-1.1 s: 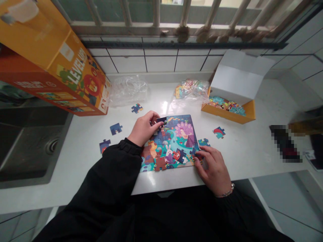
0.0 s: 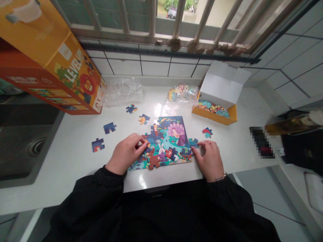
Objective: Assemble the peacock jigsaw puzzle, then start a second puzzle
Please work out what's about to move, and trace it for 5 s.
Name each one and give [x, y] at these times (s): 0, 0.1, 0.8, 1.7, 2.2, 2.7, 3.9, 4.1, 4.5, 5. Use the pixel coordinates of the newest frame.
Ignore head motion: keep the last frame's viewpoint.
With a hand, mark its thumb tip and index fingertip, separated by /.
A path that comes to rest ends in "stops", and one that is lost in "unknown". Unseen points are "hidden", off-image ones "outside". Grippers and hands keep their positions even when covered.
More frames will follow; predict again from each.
puzzle piece with yellow moon: [144, 119] [144, 119] hidden hidden hidden [134, 119] [145, 125] stops
teal and blue puzzle piece: [193, 143] [193, 142] [155, 112] [154, 120] stops
left hand: [146, 144]/[143, 146] [146, 143]/[143, 146] [152, 113]/[152, 116] [152, 120]/[151, 118] [138, 118]/[140, 116] [136, 123]/[133, 115] [143, 122]/[144, 119] [141, 121]/[142, 120] [142, 120]/[143, 119] [144, 121]/[145, 119]
right hand: [193, 147]/[198, 144] [193, 147]/[199, 145] [165, 114]/[163, 115] [163, 125]/[157, 125] [164, 126]/[157, 126] [168, 122]/[164, 117] [165, 121]/[163, 118] [166, 121]/[163, 118] [165, 121]/[162, 119] [165, 122]/[162, 121]

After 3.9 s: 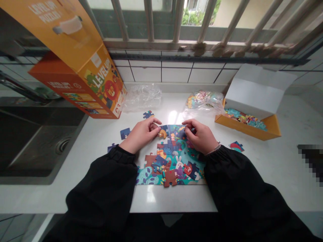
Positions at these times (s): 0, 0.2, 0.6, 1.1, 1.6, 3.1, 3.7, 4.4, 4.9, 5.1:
dark blue puzzle piece with yellow tip: [148, 114] [148, 114] [148, 114] [148, 114] [148, 115] [155, 136] [157, 132] [157, 132] [160, 135] [164, 138]
left hand: [161, 129]/[161, 126] [159, 128]/[160, 127] [160, 127]/[160, 125] [162, 128]/[163, 126] [149, 122]/[144, 115] [153, 138]/[152, 136] [157, 134]/[154, 133] [159, 134]/[158, 125] [161, 133]/[152, 134] [164, 133]/[155, 135]

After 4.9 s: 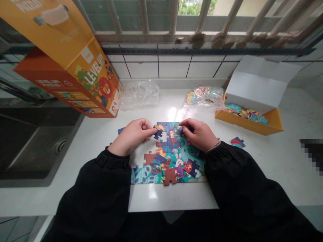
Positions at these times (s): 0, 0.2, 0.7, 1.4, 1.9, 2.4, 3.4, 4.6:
dark blue puzzle piece with yellow tip: [158, 133] [163, 136] stops
dark blue corner puzzle piece: [121, 131] [121, 131] [121, 131] [121, 131] [121, 131] [121, 131] [124, 132] [135, 124]
left hand: [159, 131]/[151, 132] [162, 131]/[153, 133] [160, 135]/[155, 133] [162, 135]/[159, 133] [162, 134]/[160, 134] [161, 143]/[157, 134] [118, 127]/[117, 128] [134, 126]/[133, 120]

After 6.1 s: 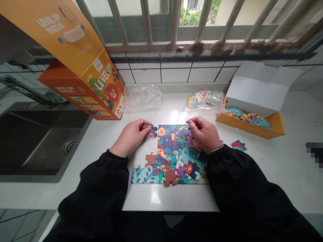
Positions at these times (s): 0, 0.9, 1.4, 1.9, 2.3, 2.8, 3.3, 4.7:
dark blue corner puzzle piece: hidden [138, 124] [138, 124] [138, 124] [138, 126] [138, 127] [140, 129] [140, 130]
blue puzzle piece with red-orange patch: [152, 132] [149, 137] [147, 139] [147, 147] stops
puzzle piece with red and teal arc: [239, 146] [239, 146] [238, 147] [195, 124] [191, 127] [194, 130] stops
left hand: [152, 129]/[151, 128] [149, 133]/[148, 134] [147, 135]/[146, 135] [146, 142]/[143, 144] [142, 129]/[139, 122] [143, 130]/[138, 125] [146, 132]/[142, 126] [145, 133]/[142, 128]
right hand: [189, 123]/[188, 125] [260, 117]/[253, 121] [235, 150]/[242, 144] [199, 122]/[198, 119] [193, 123]/[192, 122] [196, 123]/[197, 123] [212, 120]/[212, 122] [159, 171]/[157, 153]

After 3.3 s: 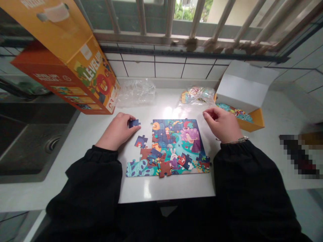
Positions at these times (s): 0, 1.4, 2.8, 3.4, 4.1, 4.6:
blue puzzle piece with leaf pattern: [155, 154] [154, 155] [149, 123] stops
left hand: [139, 126]/[135, 121] [139, 128]/[136, 122] [147, 124]/[147, 124] [136, 120]/[140, 116] [137, 127]/[136, 120] [139, 125]/[139, 119]
right hand: [204, 114]/[204, 116] [153, 164]/[151, 146] [170, 128]/[167, 120] [174, 124]/[171, 118] [176, 122]/[174, 117] [174, 123]/[172, 119]

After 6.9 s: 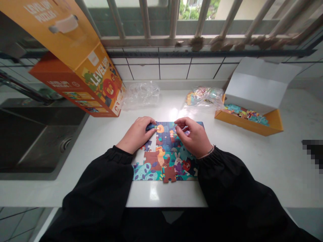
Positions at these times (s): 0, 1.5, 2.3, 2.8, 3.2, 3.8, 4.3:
blue puzzle piece with red-orange patch: [146, 145] [146, 145] [141, 138] stops
left hand: [156, 129]/[156, 126] [141, 127]/[148, 127] [141, 142]/[138, 134] [141, 139]/[139, 133] [142, 139]/[139, 134] [144, 139]/[144, 133] [145, 139]/[146, 135]
right hand: [178, 128]/[175, 125] [179, 126]/[177, 124] [196, 115]/[196, 113] [195, 116]/[194, 115] [194, 116]/[193, 116] [192, 117]/[191, 116] [191, 118]/[190, 117]

